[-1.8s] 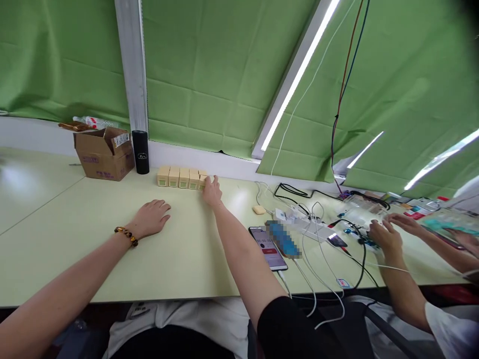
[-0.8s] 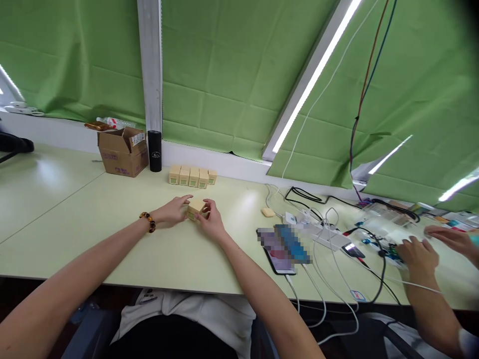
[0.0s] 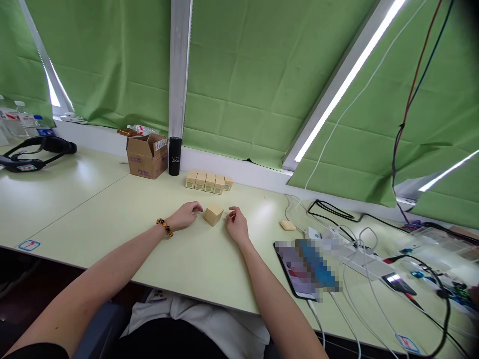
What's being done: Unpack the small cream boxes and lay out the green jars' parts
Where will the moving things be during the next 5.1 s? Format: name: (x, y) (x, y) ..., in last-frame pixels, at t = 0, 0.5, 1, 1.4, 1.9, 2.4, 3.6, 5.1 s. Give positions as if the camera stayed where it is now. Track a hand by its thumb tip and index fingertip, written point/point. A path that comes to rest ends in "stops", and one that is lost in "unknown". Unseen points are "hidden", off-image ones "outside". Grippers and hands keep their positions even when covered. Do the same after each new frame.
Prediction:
left hand: (195, 217)/(201, 212) (208, 227)/(205, 214) (208, 215)/(212, 202) (208, 214)/(212, 203) (208, 212)/(215, 204) (211, 214)/(217, 205) (213, 218)/(218, 204) (212, 215)/(219, 199)
right hand: (230, 217)/(228, 209) (221, 225)/(215, 221) (217, 216)/(221, 201) (219, 217)/(222, 200) (218, 219)/(221, 200) (220, 220)/(224, 202) (239, 205)/(244, 201) (223, 213)/(227, 202)

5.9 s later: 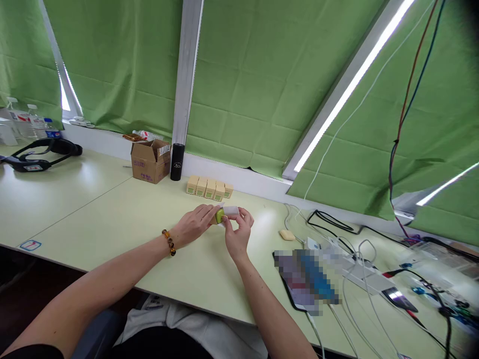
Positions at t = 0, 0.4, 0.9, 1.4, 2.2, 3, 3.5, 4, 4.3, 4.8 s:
small cream box: (215, 214) (215, 212) (203, 201) (205, 198) (224, 207) (220, 207) (224, 206) (224, 208) stops
green jar cap: (220, 215) (224, 213) (226, 217) (221, 225) stops
clear jar base: hidden hidden (223, 221) (221, 231) stops
left hand: (213, 220)/(222, 205) (208, 217)/(218, 203) (202, 210)/(200, 188) (198, 200)/(203, 194) (210, 210)/(213, 197) (213, 220)/(214, 201) (216, 223)/(215, 205) (211, 215)/(215, 208) (217, 228)/(216, 207) (213, 215)/(213, 217)
right hand: (226, 216)/(225, 220) (231, 214)/(230, 217) (233, 212)/(232, 215) (226, 219)/(224, 222) (229, 212)/(224, 214) (222, 213)/(222, 210) (228, 211)/(226, 214) (227, 212)/(220, 212) stops

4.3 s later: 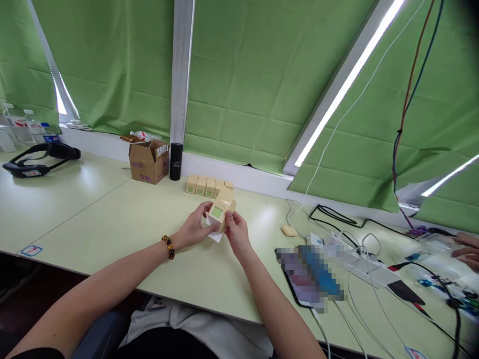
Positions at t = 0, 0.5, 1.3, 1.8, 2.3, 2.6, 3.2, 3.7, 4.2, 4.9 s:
small cream box: (221, 209) (221, 209) (217, 220) (188, 189) (178, 202) stops
green jar cap: (223, 226) (223, 226) (223, 226) (223, 226) (223, 226) (223, 226) (224, 223) (219, 215) (212, 204) (219, 213)
clear jar base: (223, 231) (223, 231) (223, 231) (223, 231) (223, 231) (223, 231) (223, 229) (217, 220) (209, 211) (215, 216)
left hand: (218, 227)/(216, 206) (213, 215)/(213, 216) (201, 215)/(205, 214) (183, 193)/(179, 188) (176, 200)/(171, 194) (176, 196)/(169, 193) (202, 208)/(209, 200) (220, 226)/(217, 212) (206, 207)/(212, 208) (216, 221)/(217, 206)
right hand: (228, 210)/(221, 211) (224, 213)/(223, 210) (230, 217)/(233, 207) (235, 215)/(236, 208) (232, 216)/(233, 211) (234, 215)/(234, 211) (222, 230)/(224, 218) (217, 219)/(221, 212) (225, 214)/(225, 211) (224, 214)/(224, 212)

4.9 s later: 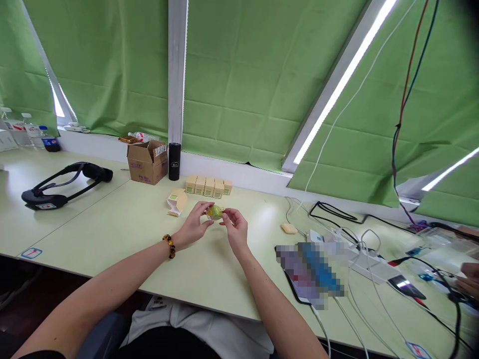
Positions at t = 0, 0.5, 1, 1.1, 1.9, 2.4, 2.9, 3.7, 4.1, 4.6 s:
green jar cap: (216, 211) (218, 215) (211, 213) (205, 207) (202, 209) (202, 209) (202, 209) (205, 210) (213, 213) (214, 212)
clear jar base: (213, 214) (217, 220) (212, 219) (213, 217) (224, 206) (238, 205) (243, 216) stops
white inner cap: hidden hidden hidden (209, 211) (206, 212) (206, 211) (206, 212) (211, 212) (217, 217) (217, 215)
left hand: (214, 220)/(216, 205) (214, 218)/(217, 209) (209, 206)/(209, 208) (203, 200)/(203, 203) (202, 202)/(199, 208) (201, 202)/(199, 207) (200, 203)/(200, 207) (206, 205)/(204, 209) (212, 209)/(210, 212) (214, 214)/(215, 205)
right hand: (222, 213)/(223, 211) (212, 222)/(224, 208) (210, 222)/(221, 208) (212, 221)/(223, 207) (232, 211)/(229, 211) (245, 204)/(241, 210) (243, 220)/(243, 211) (213, 217)/(218, 208) (212, 219)/(217, 210) (218, 221)/(216, 208)

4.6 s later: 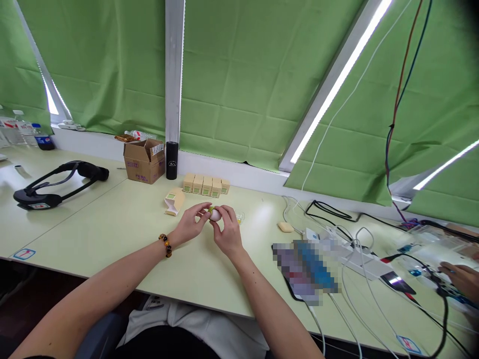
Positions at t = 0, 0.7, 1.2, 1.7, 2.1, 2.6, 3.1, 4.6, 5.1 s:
green jar cap: (212, 211) (209, 213) (208, 215) (207, 213) (210, 214) (209, 214) (210, 213) (203, 205) (203, 205)
white inner cap: (215, 214) (213, 214) (212, 216) (210, 214) (213, 215) (214, 215) (216, 213) (229, 209) (225, 216)
right hand: (215, 220)/(213, 207) (214, 218)/(211, 209) (214, 219)/(209, 210) (213, 218)/(207, 208) (214, 218)/(211, 210) (216, 218)/(213, 210) (219, 217)/(216, 208) (228, 212)/(229, 206) (226, 218)/(225, 212)

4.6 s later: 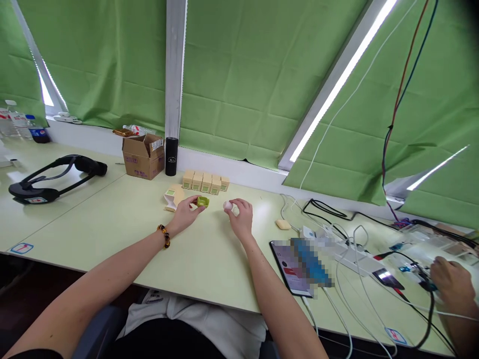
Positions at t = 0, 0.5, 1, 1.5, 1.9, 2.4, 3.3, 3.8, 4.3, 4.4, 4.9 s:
green jar cap: (203, 201) (202, 202) (208, 204) (212, 208) (209, 205) (216, 208) (214, 210) stops
left hand: (204, 206)/(204, 198) (205, 206)/(204, 198) (209, 211)/(208, 196) (214, 216)/(211, 204) (210, 212)/(208, 199) (209, 214)/(211, 200) (207, 209)/(210, 210) (209, 210)/(211, 213) (210, 214)/(213, 195) (210, 215)/(214, 198) (211, 217)/(212, 207)
right hand: (227, 209)/(228, 203) (224, 215)/(224, 209) (213, 215)/(218, 201) (211, 216)/(216, 202) (213, 216)/(217, 202) (213, 213)/(219, 202) (210, 218)/(216, 205) (211, 220)/(214, 206) (215, 219)/(215, 203) (217, 219)/(216, 201) (219, 215)/(213, 212)

